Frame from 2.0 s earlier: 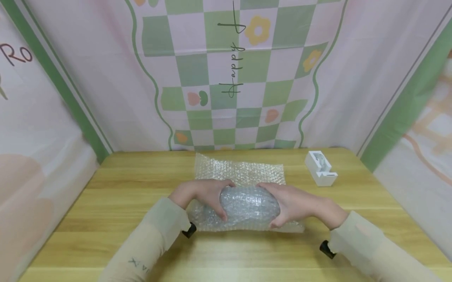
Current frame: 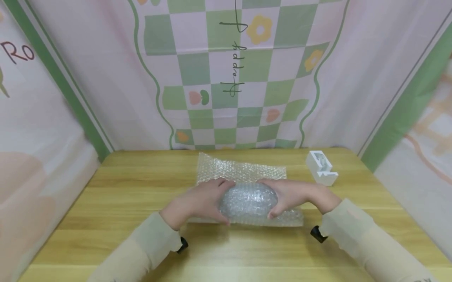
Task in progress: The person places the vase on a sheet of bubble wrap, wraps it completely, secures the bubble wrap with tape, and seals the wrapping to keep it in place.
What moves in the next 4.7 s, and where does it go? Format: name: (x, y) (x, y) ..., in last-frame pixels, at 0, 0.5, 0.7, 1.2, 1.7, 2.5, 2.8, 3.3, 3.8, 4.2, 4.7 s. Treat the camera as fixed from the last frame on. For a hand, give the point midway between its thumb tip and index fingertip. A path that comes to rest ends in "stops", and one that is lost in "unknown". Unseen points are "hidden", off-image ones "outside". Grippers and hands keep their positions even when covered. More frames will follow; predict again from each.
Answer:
right hand: (271, 199) (271, 196) (272, 199) (273, 201) (275, 202) (276, 206) (277, 207) (276, 204) stops

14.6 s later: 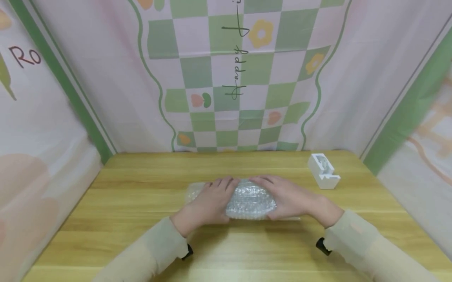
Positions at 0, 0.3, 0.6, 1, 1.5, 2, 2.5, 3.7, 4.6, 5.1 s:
right hand: (267, 197) (268, 196) (268, 196) (269, 198) (269, 196) (269, 194) (266, 197) (267, 194) (267, 187) (267, 188)

